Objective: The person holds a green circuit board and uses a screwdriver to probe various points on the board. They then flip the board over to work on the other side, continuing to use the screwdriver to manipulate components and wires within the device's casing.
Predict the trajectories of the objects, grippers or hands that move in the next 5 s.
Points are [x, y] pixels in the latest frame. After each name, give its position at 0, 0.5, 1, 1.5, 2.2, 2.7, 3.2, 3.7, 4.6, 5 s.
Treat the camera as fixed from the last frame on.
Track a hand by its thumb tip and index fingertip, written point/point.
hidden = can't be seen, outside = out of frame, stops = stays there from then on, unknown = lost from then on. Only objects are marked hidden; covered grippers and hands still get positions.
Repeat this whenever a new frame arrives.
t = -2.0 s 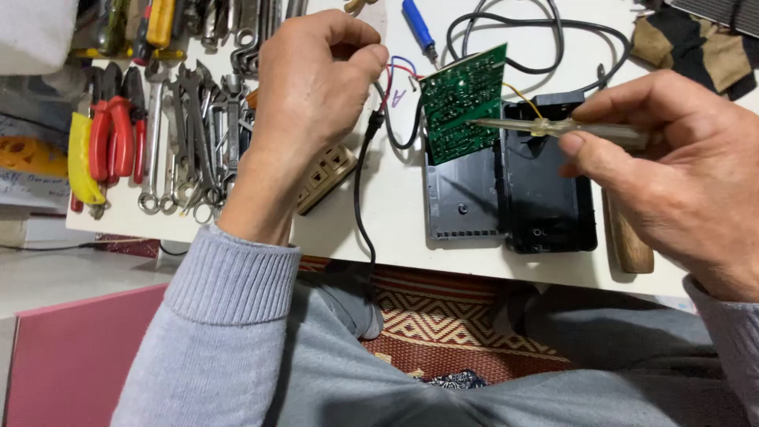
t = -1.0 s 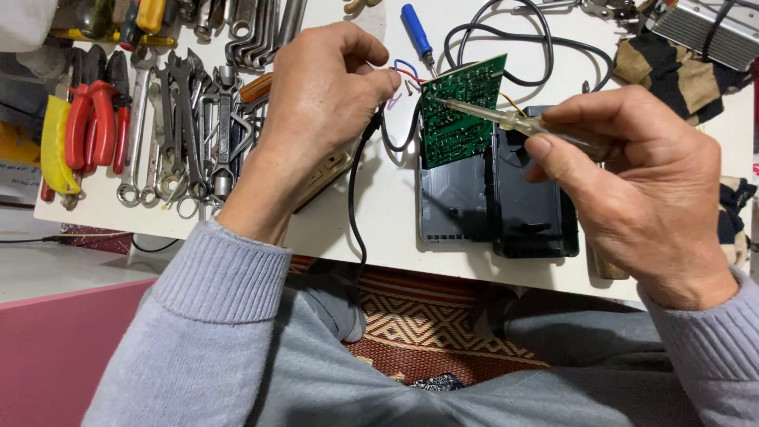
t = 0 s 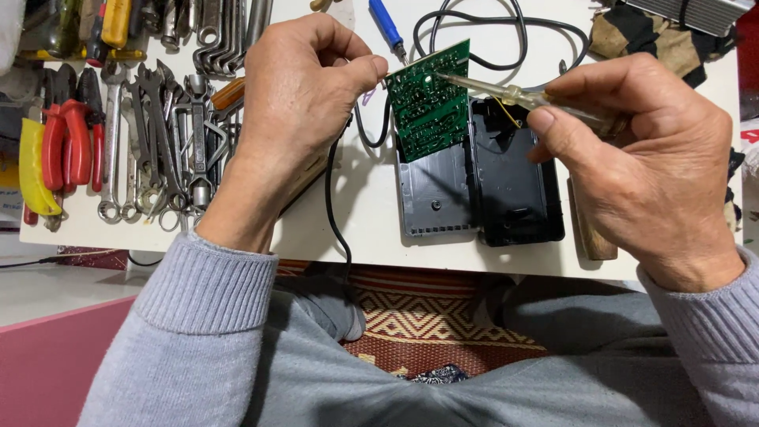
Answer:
clear-handled tester screwdriver: [528, 100] [546, 93] [550, 92] [539, 101] [541, 98] [535, 130] [499, 173] [480, 174] [462, 186] [464, 185]
right hand: [532, 111]/[553, 92] [551, 103]/[573, 83] [553, 101]/[577, 80] [541, 110]/[562, 96] [545, 106]/[566, 92] [536, 134]/[551, 125] [499, 180]/[514, 182] [481, 182]/[496, 179] [458, 190]/[459, 208] [462, 189]/[464, 207]

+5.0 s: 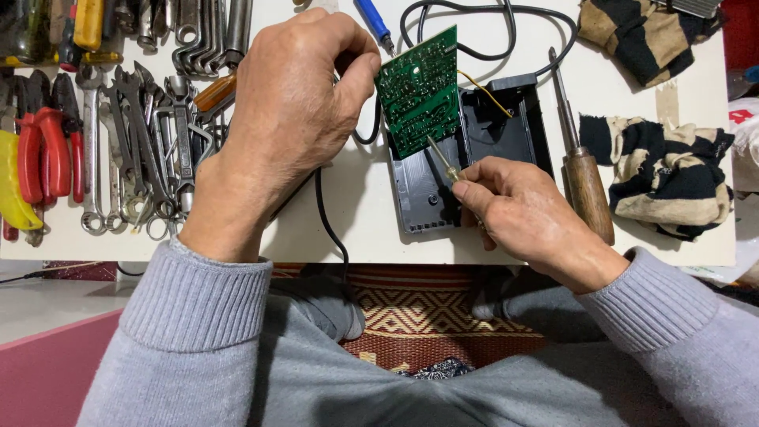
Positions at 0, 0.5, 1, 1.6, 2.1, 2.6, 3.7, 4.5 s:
green circuit board: [419, 93] [416, 93] [409, 95] [417, 84] [422, 97] [428, 103] [430, 111] [429, 116]
clear-handled tester screwdriver: [457, 180] [458, 182] [458, 188] [476, 188] [496, 191] [508, 183] [513, 181] [535, 149]
left hand: [369, 54]/[370, 63] [356, 64]/[358, 72] [343, 63]/[342, 69] [334, 56]/[336, 70] [336, 89]/[342, 103] [349, 104]/[332, 127] [349, 118]/[327, 139] [345, 133]/[335, 149]
right hand: [455, 185]/[458, 203] [458, 189]/[458, 207] [457, 195]/[460, 215] [477, 193]/[471, 205] [496, 199]/[489, 214] [508, 188]/[502, 209] [507, 192]/[508, 208] [530, 163]/[544, 136]

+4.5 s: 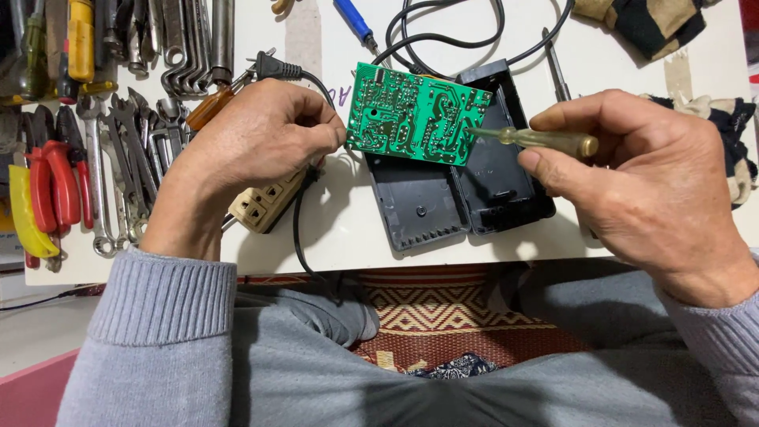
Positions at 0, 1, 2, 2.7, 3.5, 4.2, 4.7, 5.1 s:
clear-handled tester screwdriver: [529, 139] [529, 123] [504, 122] [492, 107] [482, 101] [482, 102] [470, 114] [473, 119]
right hand: [524, 155]/[538, 124] [532, 133]/[550, 106] [522, 131]/[533, 108] [500, 119]/[500, 92] [490, 113]/[488, 84] [494, 113]/[491, 85] [485, 128]/[484, 98] [489, 129]/[486, 102]

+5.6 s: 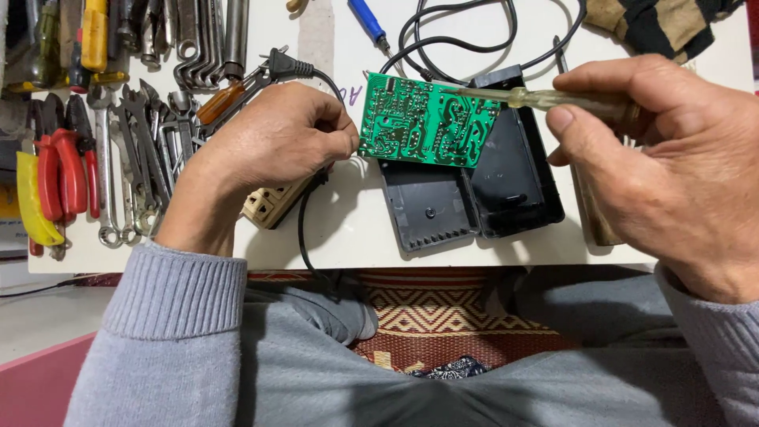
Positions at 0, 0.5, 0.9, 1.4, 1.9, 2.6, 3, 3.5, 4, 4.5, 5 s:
clear-handled tester screwdriver: [540, 100] [594, 89] [558, 118] [549, 122] stops
left hand: [343, 145]/[327, 159] [341, 146]/[335, 161] [343, 147]/[334, 161] [341, 147]/[333, 159] [344, 138]/[336, 154] [346, 121]/[335, 144] [346, 118]/[343, 138] [335, 103]/[341, 104] [354, 93]/[364, 79] [357, 84]/[362, 87] [356, 83]/[363, 88]
right hand: [554, 106]/[559, 80] [598, 79]/[614, 63] [555, 116]/[562, 101] [549, 120]/[553, 103] [551, 120]/[553, 102] [553, 122]/[555, 103] [551, 121]/[555, 105] [553, 121]/[554, 103] [551, 124]/[554, 104] [551, 126]/[553, 107] [554, 126]/[559, 109]

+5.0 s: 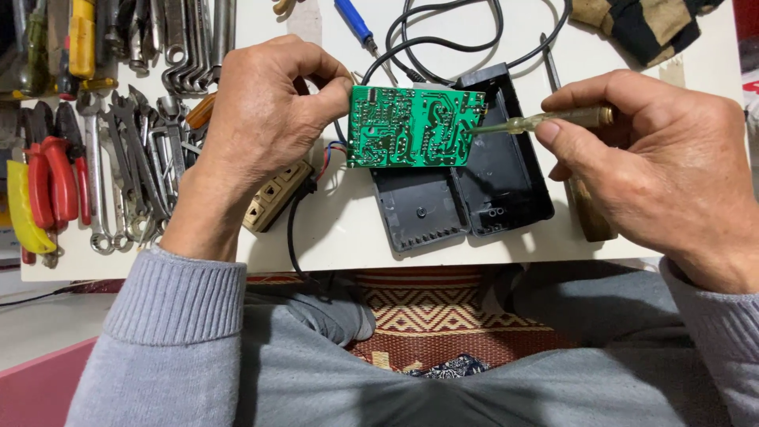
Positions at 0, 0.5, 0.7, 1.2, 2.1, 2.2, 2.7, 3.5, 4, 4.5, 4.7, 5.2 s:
clear-handled tester screwdriver: [537, 122] [568, 102] [570, 100] [556, 114] [545, 124] [545, 122] [539, 120] [485, 143] [470, 141] [440, 139] [432, 144] [430, 148]
right hand: [540, 123]/[544, 106] [572, 97]/[581, 79] [574, 94]/[583, 79] [560, 112]/[566, 102] [550, 122]/[549, 111] [551, 120]/[551, 106] [547, 120]/[549, 105] [500, 154]/[496, 130] [486, 154]/[485, 126] [457, 151]/[455, 124] [445, 154]/[443, 131] [444, 156]/[443, 135]

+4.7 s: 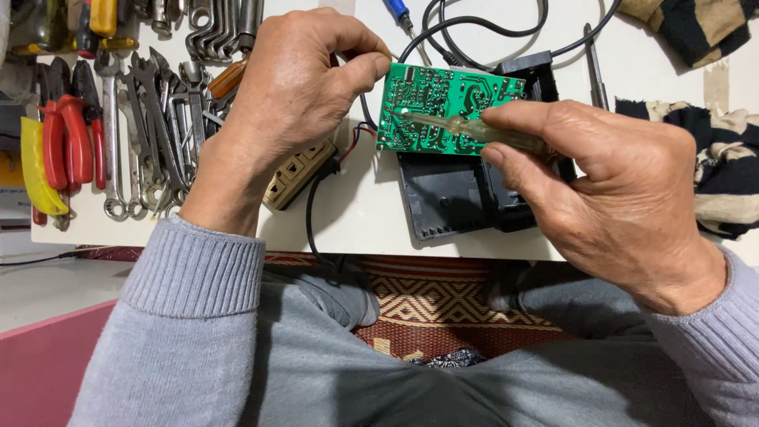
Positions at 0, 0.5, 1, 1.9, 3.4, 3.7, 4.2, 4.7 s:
left hand: [383, 62]/[387, 62] [373, 70]/[390, 67] stops

